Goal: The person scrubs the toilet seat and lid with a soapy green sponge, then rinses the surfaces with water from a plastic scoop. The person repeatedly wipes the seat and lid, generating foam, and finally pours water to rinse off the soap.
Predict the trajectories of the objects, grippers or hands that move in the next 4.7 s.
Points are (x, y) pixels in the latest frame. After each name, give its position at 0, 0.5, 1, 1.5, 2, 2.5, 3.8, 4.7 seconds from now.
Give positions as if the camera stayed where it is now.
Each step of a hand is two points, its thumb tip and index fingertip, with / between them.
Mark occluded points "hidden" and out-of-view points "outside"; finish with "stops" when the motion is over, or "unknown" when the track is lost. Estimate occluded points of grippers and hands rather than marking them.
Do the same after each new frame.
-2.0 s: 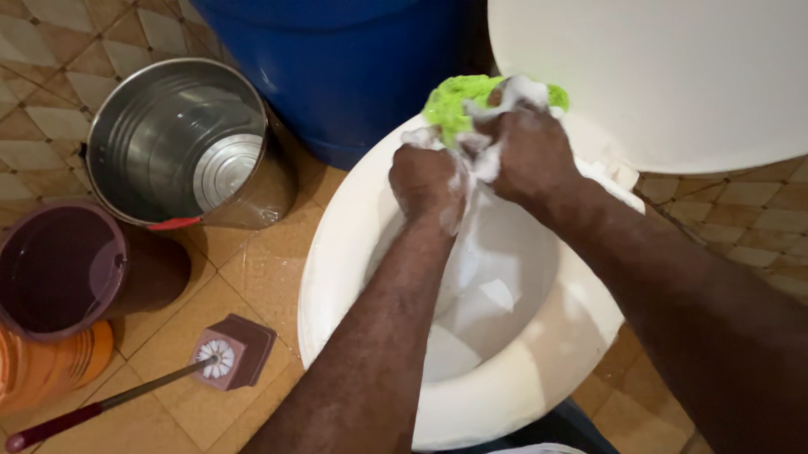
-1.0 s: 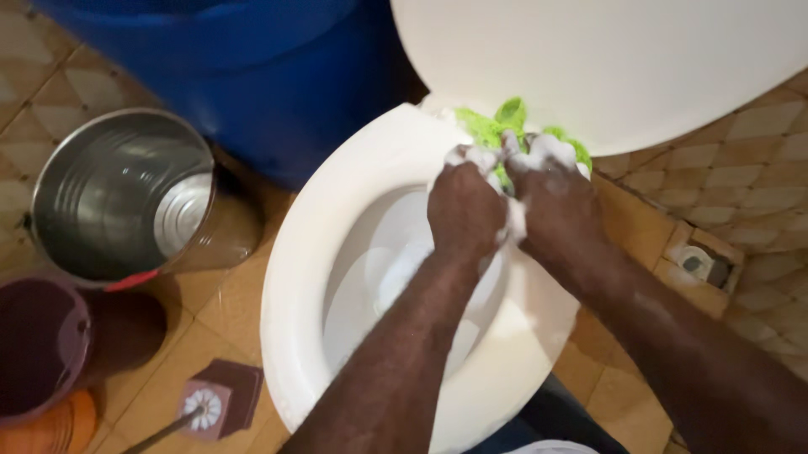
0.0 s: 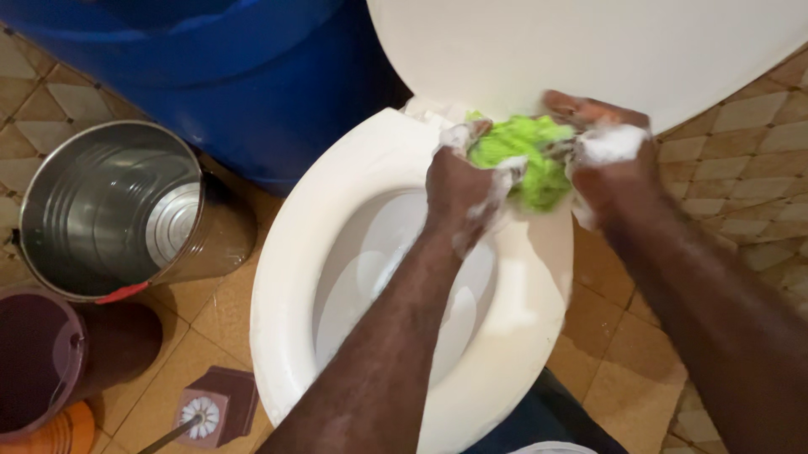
green mesh sponge: (524, 158) (540, 140) (458, 121) (461, 124) (501, 141) (501, 119) (543, 159) (496, 431)
white toilet lid: (574, 38) (574, 38) (574, 38) (574, 38) (574, 38) (574, 38) outside (401, 202)
left hand: (516, 166)/(486, 125) (521, 143)/(518, 125) (445, 148)/(431, 131) (429, 165)/(426, 148) (483, 126)/(467, 115) (467, 95)/(491, 83) (496, 76)/(552, 74) (458, 376)/(481, 355)
right hand: (546, 136)/(532, 110) (559, 130)/(558, 104) (478, 187)/(464, 154) (491, 175)/(478, 146) (527, 149)/(532, 80) (689, 63)/(685, 31) (668, 77)/(646, 86) (542, 239)/(545, 235)

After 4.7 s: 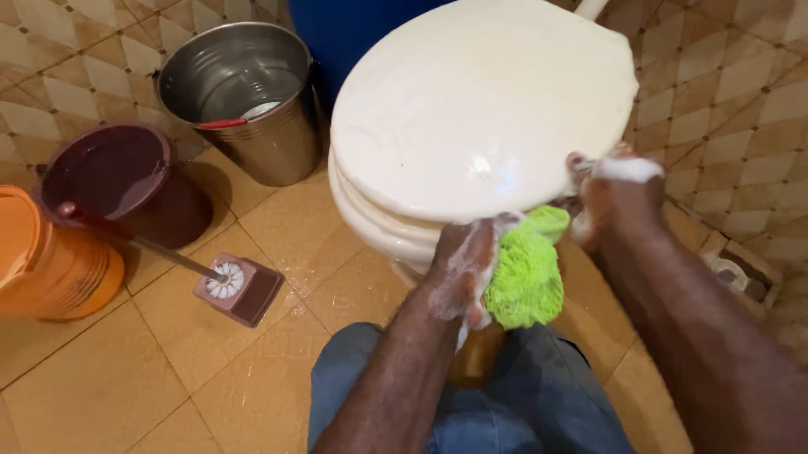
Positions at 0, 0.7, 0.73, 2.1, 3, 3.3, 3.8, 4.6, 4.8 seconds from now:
green mesh sponge: (526, 270) (497, 155) (490, 156) (436, 80) (402, 72) (403, 68) (434, 54) (469, 65) (512, 43)
left hand: (510, 199)/(525, 213) (473, 175)/(466, 157) (469, 178)/(458, 153) (413, 75)/(408, 72) (372, 107)/(376, 103) (363, 106)/(366, 101) (409, 75)/(403, 59) (422, 92)/(419, 67) (428, 86)/(421, 60)
right hand: (592, 151)/(594, 151) (507, 169)/(522, 126) (502, 173)/(518, 126) (445, 60)/(431, 51) (404, 131)/(415, 117) (418, 110)/(412, 77) (429, 65)/(422, 34) (476, 76)/(477, 52) (499, 58)/(499, 39)

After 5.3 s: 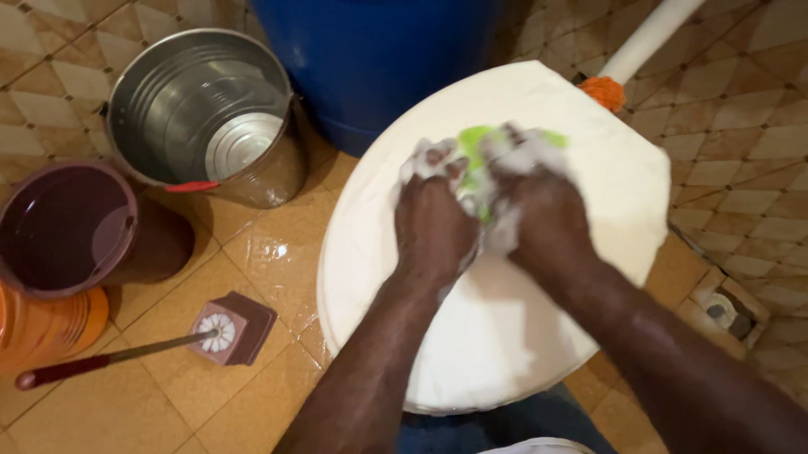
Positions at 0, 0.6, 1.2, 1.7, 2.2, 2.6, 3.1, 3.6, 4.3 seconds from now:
green mesh sponge: (495, 154) (458, 213) (443, 172) (401, 166) (502, 104) (584, 109) (452, 170) (608, 163) (508, 180)
left hand: (475, 195)/(460, 168) (445, 229)/(423, 200) (379, 239)/(377, 220) (369, 223)/(363, 210) (425, 207)/(404, 178) (431, 200)/(413, 170) (415, 213)/(406, 195) (453, 204)/(437, 170) (456, 229)/(450, 181)
right hand: (502, 205)/(488, 155) (484, 232)/(463, 186) (451, 195)/(430, 151) (413, 190)/(377, 163) (505, 98)/(495, 64) (586, 88)/(589, 68) (442, 229)/(428, 174) (577, 163)/(594, 94) (502, 223)/(499, 158)

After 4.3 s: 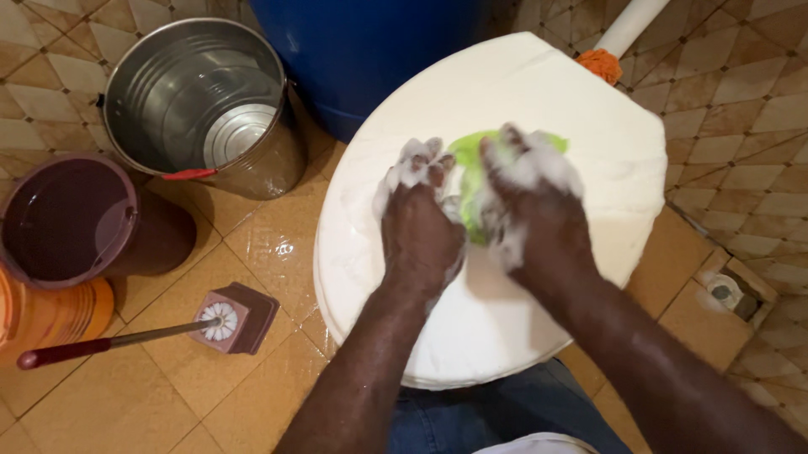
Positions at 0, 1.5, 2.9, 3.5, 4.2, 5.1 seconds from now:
green mesh sponge: (495, 166) (472, 172) (524, 280) (560, 264) (404, 311) (398, 257)
left hand: (446, 220)/(439, 171) (366, 226)/(371, 193) (444, 322)/(416, 284) (447, 326)/(412, 291) (406, 336)/(406, 312) (397, 294)/(391, 282)
right hand: (491, 211)/(485, 144) (447, 242)/(434, 190) (491, 306)/(496, 270) (506, 293)/(546, 246) (433, 344)/(424, 296) (430, 321)/(410, 283)

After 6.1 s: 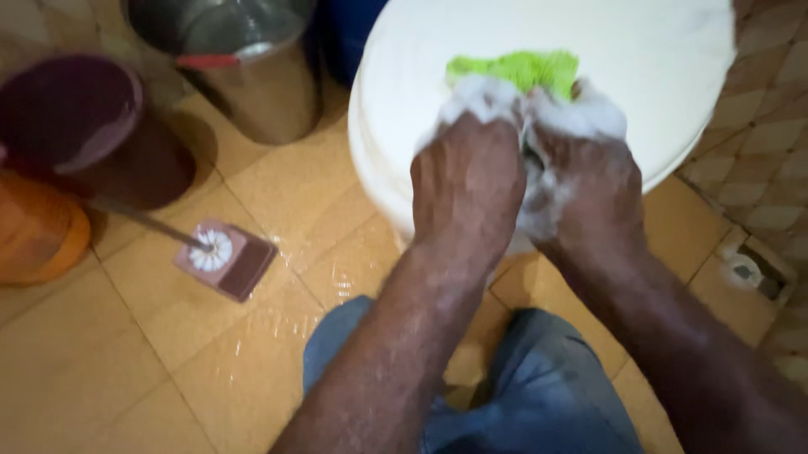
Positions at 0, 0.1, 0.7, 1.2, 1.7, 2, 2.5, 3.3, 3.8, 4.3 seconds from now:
green mesh sponge: (524, 78) (517, 92) (522, 47) (524, 68) (528, 85) (526, 97) (494, 123) (482, 117) (526, 144) (526, 144)
left hand: (492, 151)/(497, 154) (491, 167)/(496, 161) (497, 110)/(501, 115) (480, 97)/(487, 103) (471, 114)/(482, 103) (470, 116)/(484, 107) (461, 119)/(461, 130) (471, 74)/(468, 83) outside unknown
right hand: (521, 135)/(528, 107) (527, 128)/(531, 96) (518, 84)/(525, 8) (513, 84)/(513, 7) (519, 82)/outside (518, 95)/(517, 17) (529, 91)/(533, 11) (626, 71)/outside unknown

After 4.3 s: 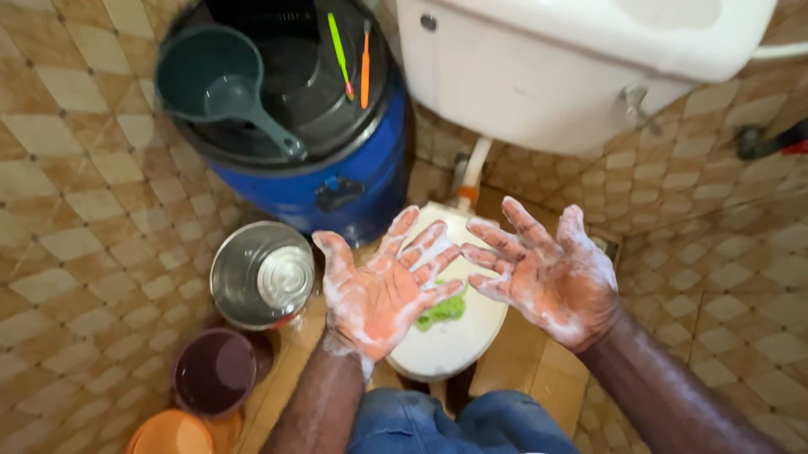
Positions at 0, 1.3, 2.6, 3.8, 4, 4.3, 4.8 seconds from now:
dark teal plastic scoop: (215, 79) (215, 79) (215, 79) (215, 79) (215, 79) (223, 106) (229, 111)
left hand: (315, 231)/(418, 210) (377, 234)/(398, 233) (516, 196)/(537, 209) (136, 243)/(257, 210) (91, 246)/(217, 213) (76, 261)/(204, 231) (46, 259)/(179, 225)
right hand: (576, 203)/(500, 204) (404, 284)/(384, 281) (641, 295)/(638, 266) (324, 186)/(340, 175) (282, 170)/(305, 150) (318, 183)/(287, 168) (250, 196)/(260, 176)

